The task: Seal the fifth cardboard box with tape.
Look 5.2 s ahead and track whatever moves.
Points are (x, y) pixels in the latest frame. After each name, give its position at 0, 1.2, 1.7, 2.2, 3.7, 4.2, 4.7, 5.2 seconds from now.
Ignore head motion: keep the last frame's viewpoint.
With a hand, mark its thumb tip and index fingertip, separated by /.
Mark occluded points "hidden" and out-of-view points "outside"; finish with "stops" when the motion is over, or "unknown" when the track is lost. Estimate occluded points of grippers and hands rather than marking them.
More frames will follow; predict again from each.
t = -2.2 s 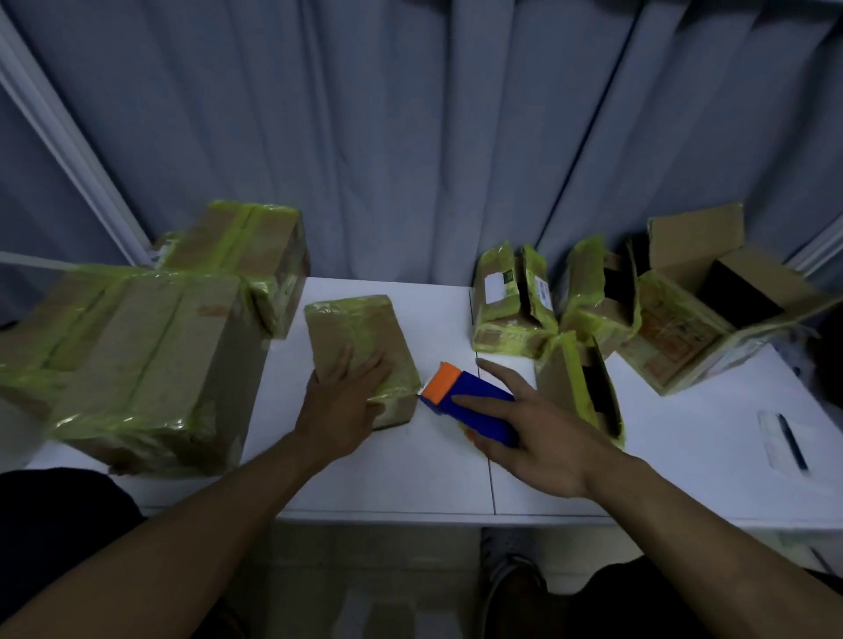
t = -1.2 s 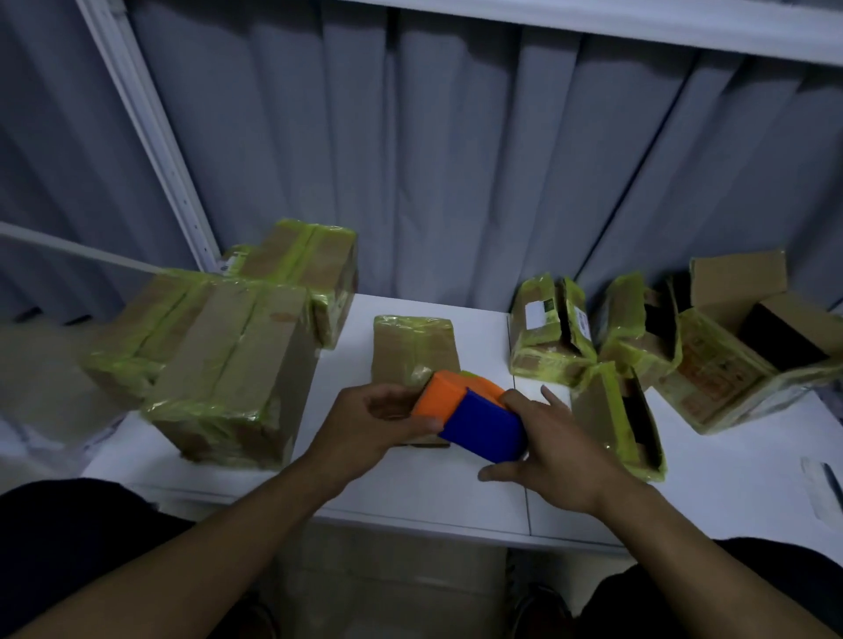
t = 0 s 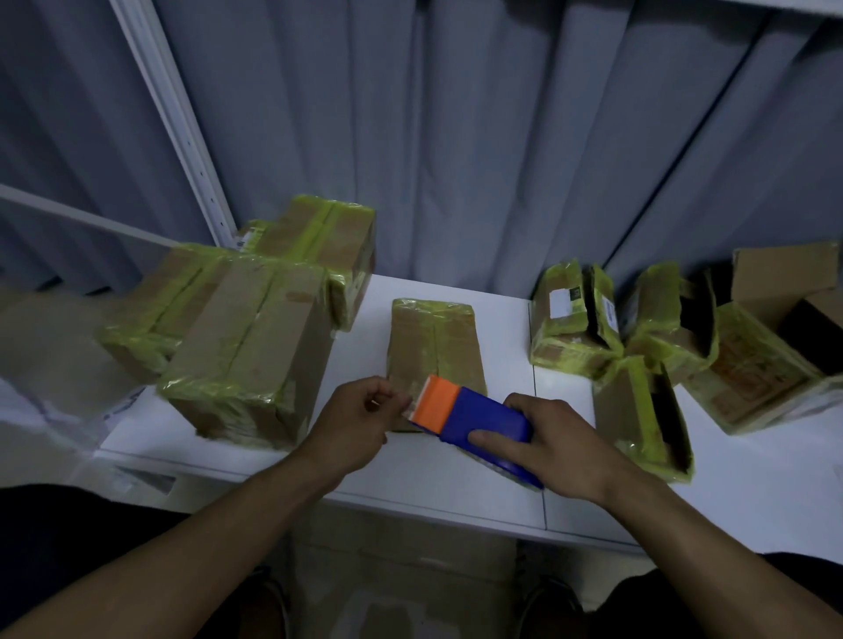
blue and orange tape dispenser: (474, 424) (471, 413) (443, 399) (445, 396) (462, 408) (484, 403) (460, 417) (456, 421)
small taped cardboard box: (436, 358) (436, 358) (436, 358) (436, 358) (436, 352) (441, 356) (414, 366) (413, 366)
left hand: (403, 393)/(408, 403) (351, 388)/(356, 392) (351, 388)/(359, 388) (392, 388)/(394, 388) (404, 398)/(412, 377) (395, 402)/(405, 377) (366, 416)/(397, 388) (382, 422)/(392, 401)
right hand: (474, 434)/(501, 438) (454, 419)/(494, 418) (418, 407)/(467, 386) (418, 401)/(469, 377) (453, 414)/(481, 406) (477, 417)/(514, 411) (446, 430)/(477, 411) (445, 436)/(476, 421)

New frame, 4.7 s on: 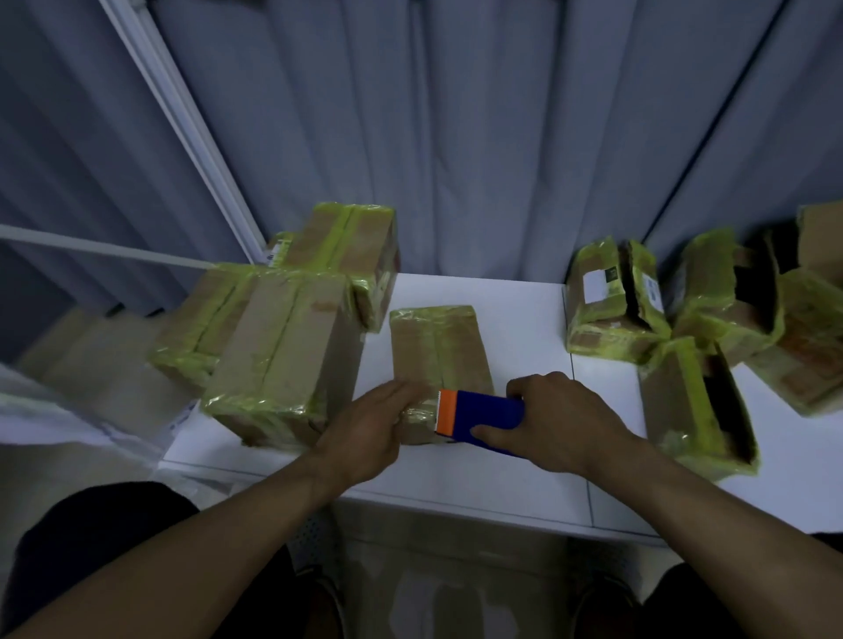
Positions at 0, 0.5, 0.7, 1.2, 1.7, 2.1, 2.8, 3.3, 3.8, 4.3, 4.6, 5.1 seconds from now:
blue and orange tape dispenser: (487, 419) (483, 424) (486, 428) (497, 419) (495, 418) (520, 416) (502, 414) (519, 417) (504, 422) (527, 432) (519, 424) (489, 420)
small taped cardboard box: (440, 366) (440, 366) (443, 367) (442, 365) (444, 363) (440, 361) (433, 355) (433, 355) (429, 354) (432, 353) (432, 353) (424, 351)
left hand: (395, 421)/(424, 391) (412, 425)/(420, 404) (410, 420)/(418, 402) (401, 421)/(426, 389) (418, 418)/(435, 396) (410, 404)/(430, 387) (425, 405)/(438, 388) (416, 397)/(440, 377) (429, 420)/(440, 398) (428, 401)/(433, 398) (426, 403)/(436, 396) (424, 407)/(435, 398)
right hand: (473, 434)/(506, 411) (472, 441)/(505, 423) (480, 446)/(511, 425) (482, 435)/(519, 412) (481, 435)/(519, 417) (505, 431)/(551, 418) (486, 426)/(527, 415) (505, 429)/(546, 417) (490, 435)/(529, 420) (519, 446)/(555, 433) (504, 433)/(543, 421) (471, 423)/(516, 418)

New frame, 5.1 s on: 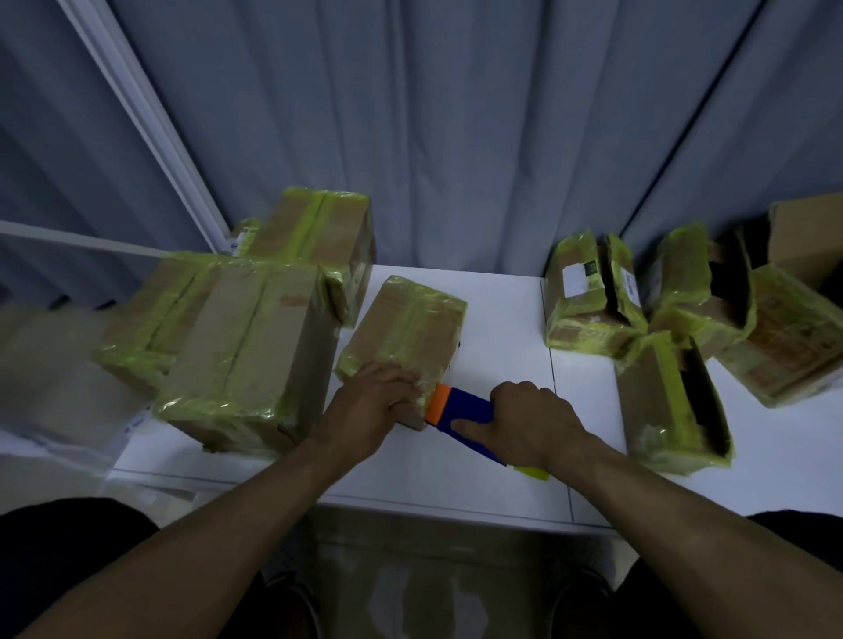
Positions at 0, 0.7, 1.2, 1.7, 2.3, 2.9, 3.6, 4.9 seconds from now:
blue and orange tape dispenser: (472, 420) (478, 418) (495, 405) (517, 386) (520, 375) (493, 379) (464, 391) (508, 395)
small taped cardboard box: (403, 348) (402, 347) (414, 349) (423, 340) (439, 373) (419, 341) stops
left hand: (402, 407)/(414, 397) (403, 407)/(416, 392) (423, 412)/(424, 389) (412, 403)/(423, 368) (449, 423)/(454, 367) (417, 345)/(425, 344) (393, 360)/(403, 367) (375, 358)/(381, 365)
right hand: (453, 423)/(500, 418) (459, 416)/(513, 425) (478, 409)/(520, 411) (503, 382)/(553, 406) (516, 380)/(559, 395) (503, 391)/(523, 397) (476, 410)/(488, 403) (506, 400)/(541, 404)

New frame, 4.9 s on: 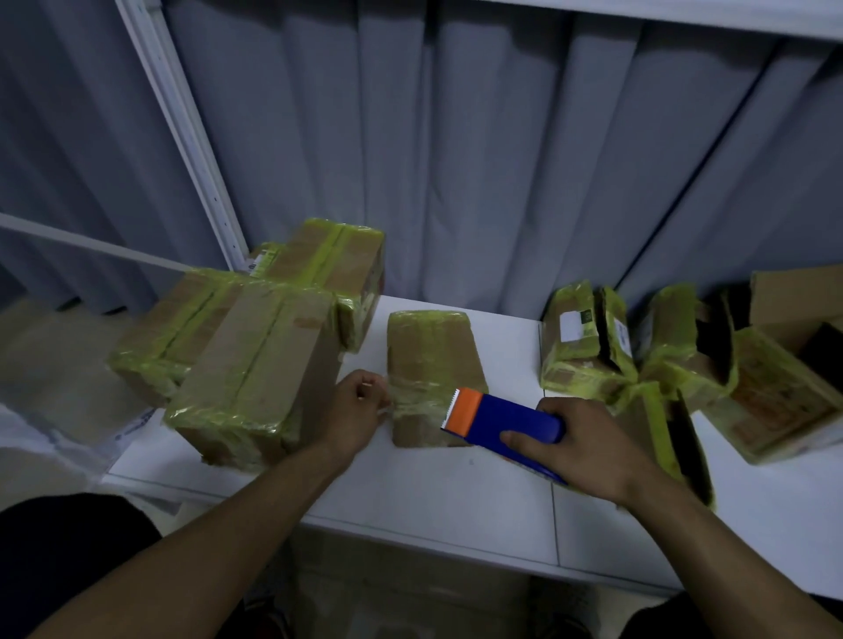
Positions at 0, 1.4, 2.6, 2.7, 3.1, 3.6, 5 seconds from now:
blue and orange tape dispenser: (504, 428) (454, 407) (461, 407) (464, 410) (467, 412) (479, 423) (487, 465)
small taped cardboard box: (435, 375) (435, 375) (440, 359) (439, 359) (445, 364) (449, 380) (456, 399)
left hand: (380, 384)/(385, 391) (393, 394)/(378, 390) (404, 414)/(418, 390) (409, 417)/(421, 390) (407, 419)/(420, 390) (401, 425)/(418, 401) (408, 462)/(429, 433)
right hand: (503, 433)/(535, 440) (432, 415)/(477, 392) (443, 415)/(482, 403) (447, 417)/(485, 407) (454, 417)/(488, 407) (467, 429)/(498, 418) (475, 497)/(513, 460)

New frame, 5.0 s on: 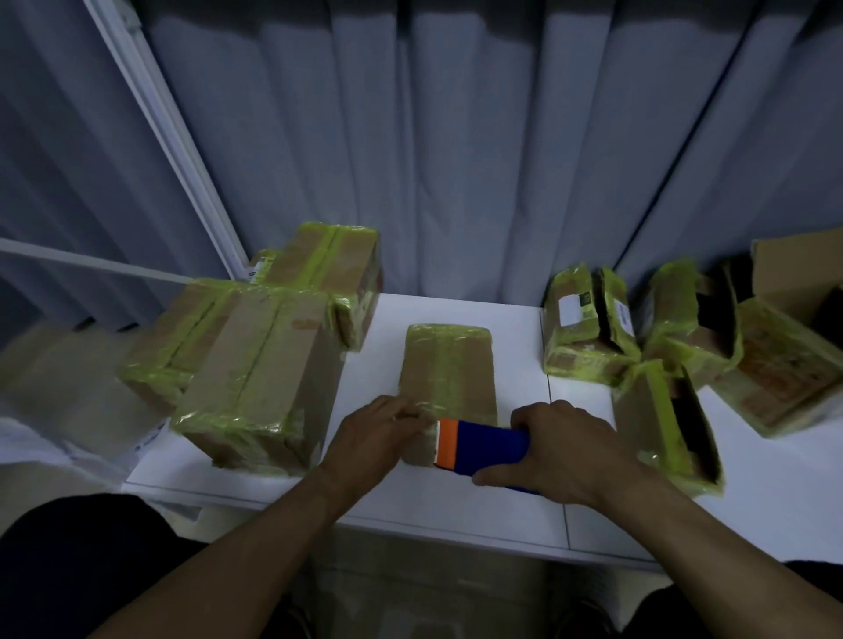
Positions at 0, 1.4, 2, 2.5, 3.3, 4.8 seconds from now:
blue and orange tape dispenser: (483, 451) (496, 441) (493, 445) (478, 446) (522, 459) (488, 447)
small taped cardboard box: (448, 387) (438, 388) (425, 389) stops
left hand: (410, 454)/(429, 424) (430, 428)/(431, 415) (406, 437)/(429, 413) (415, 425)/(423, 415) (432, 451)/(425, 423) (452, 444)/(440, 427)
right hand: (471, 482)/(509, 445) (483, 466)/(515, 438) (481, 467)/(511, 436) (467, 468)/(498, 440) (511, 479)/(548, 463) (468, 459)/(510, 436)

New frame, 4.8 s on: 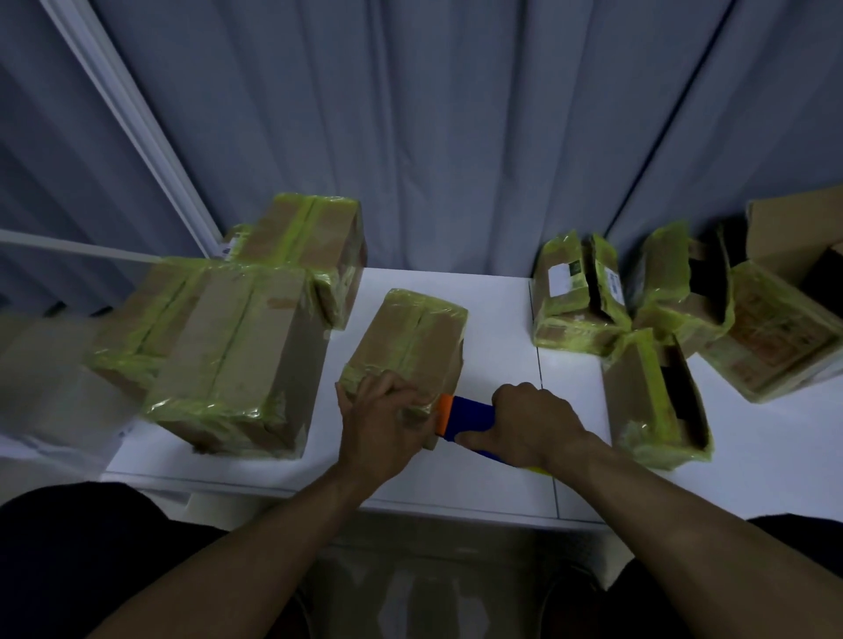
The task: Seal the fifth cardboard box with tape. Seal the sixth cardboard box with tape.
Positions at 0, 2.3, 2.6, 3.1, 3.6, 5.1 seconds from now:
blue and orange tape dispenser: (477, 423) (493, 278) (609, 295) (688, 312) (672, 319) (608, 314)
small taped cardboard box: (407, 361) (388, 265) stops
small open box with white labels: (578, 295) (578, 295) (578, 295) (580, 297) (535, 323) (469, 399)
narrow open box with yellow tape: (656, 398) (656, 398) (656, 398) (656, 398) (632, 424) (639, 436)
left hand: (439, 422)/(427, 404) (427, 289)/(411, 249) (525, 305)/(513, 275) (597, 319)/(581, 303) (501, 341)/(498, 340) (532, 452)/(534, 404)
right hand: (456, 436)/(499, 411) (478, 265)/(486, 286) (600, 274)/(598, 300) (683, 290)/(680, 310) (667, 298)/(663, 321) (604, 308)/(600, 328)

